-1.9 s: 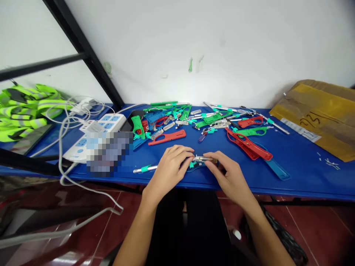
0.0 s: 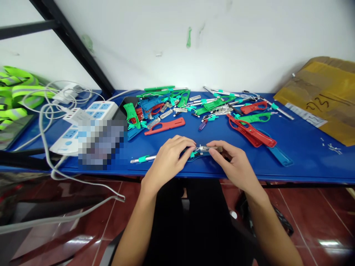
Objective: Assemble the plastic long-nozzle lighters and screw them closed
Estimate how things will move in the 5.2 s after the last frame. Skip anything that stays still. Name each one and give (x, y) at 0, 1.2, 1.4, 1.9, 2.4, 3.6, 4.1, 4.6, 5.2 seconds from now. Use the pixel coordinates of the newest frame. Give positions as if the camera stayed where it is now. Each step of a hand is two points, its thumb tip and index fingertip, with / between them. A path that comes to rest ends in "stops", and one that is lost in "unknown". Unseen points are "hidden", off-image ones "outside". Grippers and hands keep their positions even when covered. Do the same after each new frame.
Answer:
left hand: (195, 148)/(197, 151) (196, 149)/(197, 151) (196, 149)/(197, 151) (196, 149)/(197, 151) (194, 149)/(196, 153) (194, 171)/(190, 152) (193, 168)/(190, 155) (192, 165)/(191, 152) (194, 165)/(193, 154)
right hand: (209, 150)/(205, 147) (209, 150)/(205, 147) (209, 150)/(205, 147) (208, 151)/(203, 148) (206, 153)/(201, 149) (209, 153)/(207, 151) (207, 158)/(202, 153) (211, 159)/(199, 153) (205, 163)/(196, 158)

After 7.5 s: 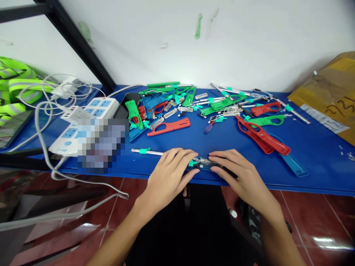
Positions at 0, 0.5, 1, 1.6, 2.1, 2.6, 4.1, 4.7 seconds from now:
long-nozzle lighter body with metal tube: (183, 159) (181, 160) (179, 161) (178, 160) (176, 159) (177, 157) (176, 156) (169, 163)
blue plastic lighter shell half: (154, 101) (154, 101) (154, 101) (154, 101) (154, 101) (154, 101) (170, 75) (210, 134)
left hand: (197, 169)/(197, 156) (195, 171)/(194, 155) (190, 170)/(190, 155) (186, 168)/(185, 153) (186, 167)/(184, 156) (179, 160)/(181, 158) (169, 82)/(167, 85) (182, 158)/(191, 154)
right hand: (213, 169)/(206, 159) (212, 168)/(202, 158) (214, 167)/(201, 159) (197, 168)/(188, 155) (195, 167)/(189, 158) (197, 166)/(188, 156) (206, 159)/(206, 138) (198, 146)/(197, 132)

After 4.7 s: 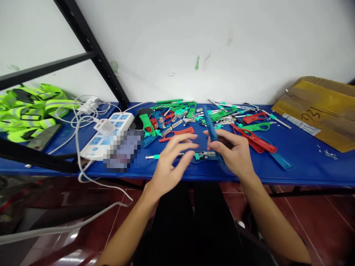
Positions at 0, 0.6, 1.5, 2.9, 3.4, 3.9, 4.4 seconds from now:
blue plastic lighter shell half: (212, 133) (204, 153) (200, 156) (198, 157) (200, 156) (199, 157) (201, 156)
left hand: (194, 152)/(200, 148) (191, 157)/(192, 145) (181, 156)/(182, 156) (183, 155)/(184, 156) (182, 156)/(183, 154) (182, 157)/(182, 156) (181, 154)/(182, 153)
right hand: (205, 141)/(202, 134) (205, 159)/(204, 148) (203, 163)/(200, 152) (202, 160)/(195, 152) (203, 160)/(198, 150) (202, 161)/(197, 153) (205, 154)/(202, 143)

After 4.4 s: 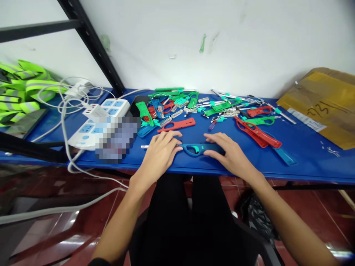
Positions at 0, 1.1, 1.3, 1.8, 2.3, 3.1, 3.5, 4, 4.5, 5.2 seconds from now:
long-nozzle lighter body with metal tube: (182, 147) (188, 146) (190, 142) (201, 142) (186, 151) (180, 166) (192, 159) (212, 146) (239, 141) (235, 133)
blue plastic lighter shell half: (203, 149) (203, 167) (205, 172) (210, 173) (207, 177) (201, 180) (209, 175) (225, 162) (245, 165) (256, 175)
left hand: (182, 146)/(182, 146) (203, 159)/(205, 160) (205, 153)/(207, 157) (218, 158)/(218, 163) (193, 155)/(203, 164) (159, 159)/(172, 149) (191, 152)/(193, 152) (210, 133)/(218, 140) (263, 123)/(257, 137) (252, 127)/(258, 147)
right hand: (207, 148)/(204, 136) (208, 178)/(209, 187) (209, 178)/(208, 192) (215, 171)/(202, 188) (199, 182)/(208, 200) (194, 190)/(206, 197) (202, 183)/(209, 193) (218, 168)/(220, 170) (235, 169)/(237, 181) (237, 167)/(235, 177)

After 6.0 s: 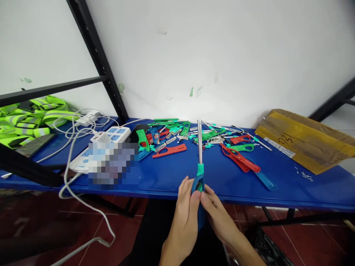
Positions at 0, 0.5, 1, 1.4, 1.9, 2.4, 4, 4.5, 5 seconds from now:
long-nozzle lighter body with metal tube: (200, 172) (241, 169) (196, 156) (194, 155) (166, 153) (157, 142) (179, 138) (175, 138) (175, 137)
blue plastic lighter shell half: (200, 203) (235, 190) (200, 172) (197, 170) (180, 168) (169, 165) (174, 156) stops
left hand: (196, 189)/(200, 179) (183, 187)/(183, 172) (180, 154)/(180, 152) (188, 160)/(195, 162) (178, 156)/(178, 158) (173, 157)/(176, 164) (183, 158)/(182, 166) (182, 158)/(181, 160) (178, 155)/(179, 161)
right hand: (201, 190)/(190, 195) (224, 176)/(225, 202) (196, 163)/(200, 179) (192, 159)/(196, 175) (184, 158)/(176, 166) (185, 184)/(188, 192) unknown

